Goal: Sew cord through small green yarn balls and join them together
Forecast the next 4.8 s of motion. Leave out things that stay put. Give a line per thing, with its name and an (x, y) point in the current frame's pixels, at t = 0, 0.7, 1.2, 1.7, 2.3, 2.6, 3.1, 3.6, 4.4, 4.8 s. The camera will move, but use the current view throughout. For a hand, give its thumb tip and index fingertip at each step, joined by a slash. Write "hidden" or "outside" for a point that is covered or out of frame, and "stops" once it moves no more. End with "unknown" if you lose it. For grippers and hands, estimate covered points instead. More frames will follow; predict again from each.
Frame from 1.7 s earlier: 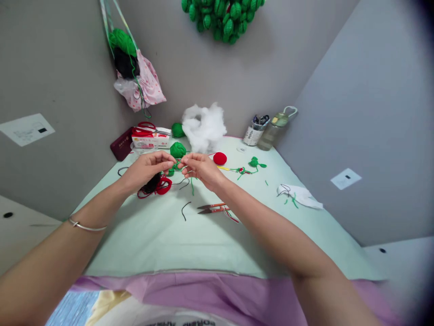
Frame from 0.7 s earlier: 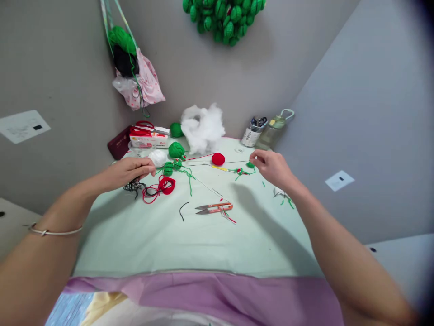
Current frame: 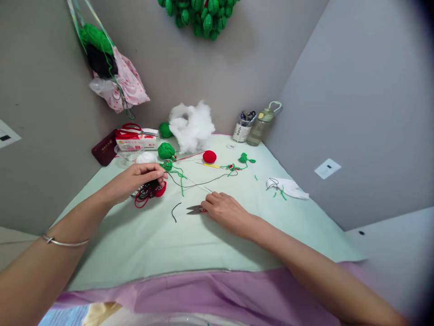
black yarn bundle: (149, 189) (166, 199) (173, 194) (166, 201) (162, 200) (165, 198) (169, 201) (172, 202) (113, 174) (101, 180)
orange thread snips: (198, 209) (198, 209) (198, 209) (198, 209) (198, 204) (198, 191) (192, 196) (191, 197) (205, 210) (205, 210)
black cord piece: hidden hidden hidden hidden hidden hidden hidden hidden (214, 180) (236, 179)
left hand: (165, 172)/(163, 180) (179, 193)/(170, 191) (181, 179)/(176, 179) (182, 198)/(175, 199) (174, 188)/(180, 182) (177, 194)/(183, 177) (181, 198)/(186, 176) (184, 202)/(189, 179) (131, 176)/(135, 164) (203, 189)/(205, 190)
right hand: (207, 210)/(206, 211) (187, 194)/(189, 198) (188, 181)/(189, 186) (198, 183)/(200, 190) (207, 204)/(203, 207) (198, 187)/(193, 201) (186, 192)/(190, 206) (186, 192)/(192, 207) (220, 169)/(219, 172) (251, 142)/(248, 143)

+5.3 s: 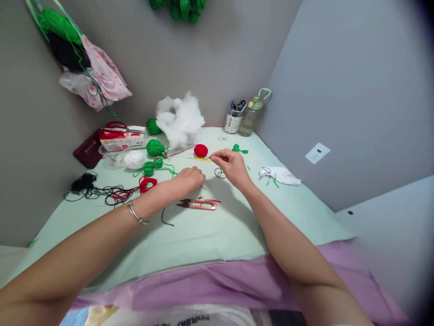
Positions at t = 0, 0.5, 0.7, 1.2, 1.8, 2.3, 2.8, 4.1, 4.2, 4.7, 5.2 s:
black cord piece: (219, 172) (210, 172) (206, 175) (199, 175) (200, 173) (202, 176) (193, 170) (194, 175) stops
left hand: (193, 182)/(198, 186) (195, 168)/(193, 170) (194, 169)/(192, 173) (197, 171)/(194, 173) (197, 167)/(199, 175) (203, 181)/(203, 182) (184, 159)/(190, 162) (191, 174)/(198, 165) stops
right hand: (213, 157)/(210, 160) (209, 164)/(209, 166) (203, 169)/(202, 171) (198, 171)/(200, 175) (201, 166)/(204, 168) (200, 164)/(203, 167) (195, 170)/(199, 172) (194, 172)/(194, 173) stops

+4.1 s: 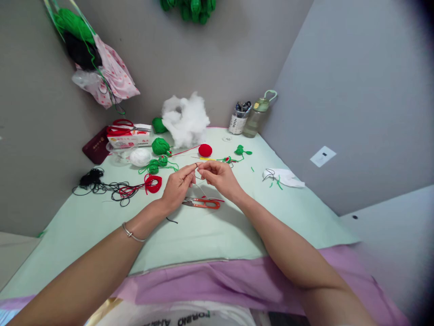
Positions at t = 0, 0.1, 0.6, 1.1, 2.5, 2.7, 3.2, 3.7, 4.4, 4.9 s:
left hand: (196, 173)/(202, 164) (196, 172)/(202, 164) (195, 174)/(202, 164) (195, 174)/(202, 165) (196, 174)/(205, 169) (196, 173)/(204, 168) (195, 175)/(204, 168) (194, 175)/(204, 168) (193, 174)/(202, 172) (196, 174)/(202, 176)

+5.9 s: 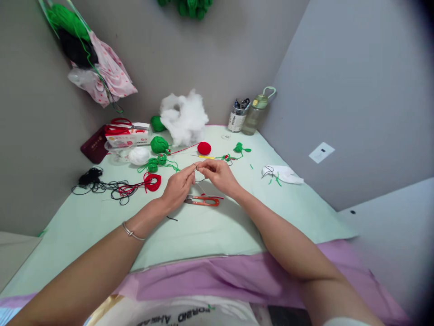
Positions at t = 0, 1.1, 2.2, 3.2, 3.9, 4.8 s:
black cord piece: (199, 178) (197, 177) (192, 174) (195, 170) (216, 161) (235, 175)
left hand: (193, 174)/(198, 180) (194, 174)/(202, 169) (195, 167)/(192, 170) (192, 165)/(191, 162) (202, 179)/(203, 184) (200, 175)/(201, 174)
right hand: (199, 169)/(197, 172) (198, 170)/(200, 173) (198, 171)/(196, 174) (202, 170)/(200, 173) (238, 143)/(243, 144) (239, 148)/(242, 147)

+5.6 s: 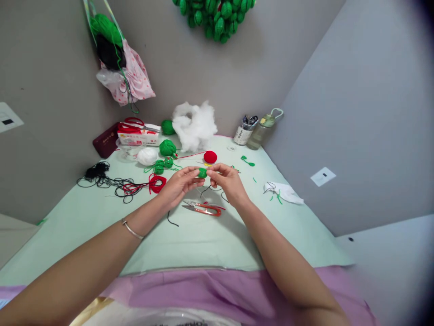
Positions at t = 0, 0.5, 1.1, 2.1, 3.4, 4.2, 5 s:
small green yarn ball: (202, 173) (202, 171) hidden (194, 194) (194, 195) (193, 194) (197, 176)
black cord piece: (205, 190) (212, 195) (221, 181) (216, 192) (208, 199) (218, 191) (219, 192)
silver sewing needle: hidden hidden hidden (209, 181) hidden (203, 172) (207, 172)
left hand: (201, 171)/(200, 170) (199, 172)/(197, 170) (212, 185)/(212, 194) (207, 181)/(202, 188) (205, 183)/(207, 187) (196, 170)/(182, 167) (199, 182)/(202, 173)
right hand: (205, 172)/(209, 174) (203, 178)/(204, 181) (236, 159)/(234, 158) (212, 173)/(216, 176) (206, 180)/(207, 184) (213, 175)/(215, 181) (216, 174)/(210, 175)

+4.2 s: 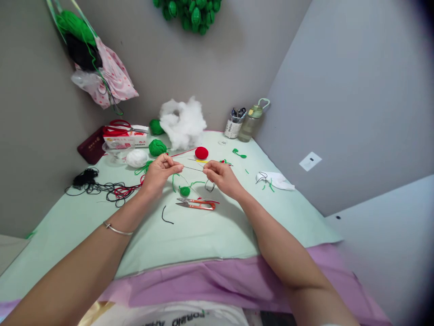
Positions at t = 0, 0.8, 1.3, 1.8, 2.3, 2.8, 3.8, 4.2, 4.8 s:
small green yarn ball: (184, 191) (187, 172) (188, 172) (189, 174) (192, 167) (193, 170) (194, 177) (190, 181) (193, 182)
black cord piece: (210, 186) (210, 186) (213, 195) (209, 197) (208, 193) (205, 192) (197, 193) (202, 181) (204, 180)
left hand: (186, 167)/(172, 166) (190, 179)/(192, 169) (190, 179)/(192, 169) (191, 170)/(191, 170) (175, 153)/(178, 159) (194, 175)/(195, 167) (198, 179)/(197, 175) (194, 185)/(194, 180) (199, 186)/(196, 183)
right hand: (203, 170)/(205, 176) (205, 169)/(201, 171) (202, 180)/(197, 185) (196, 180)/(195, 185) (197, 174)/(196, 178) (197, 175)/(199, 178) (201, 181)/(197, 172) (210, 175)/(205, 174) (203, 165)/(204, 166)

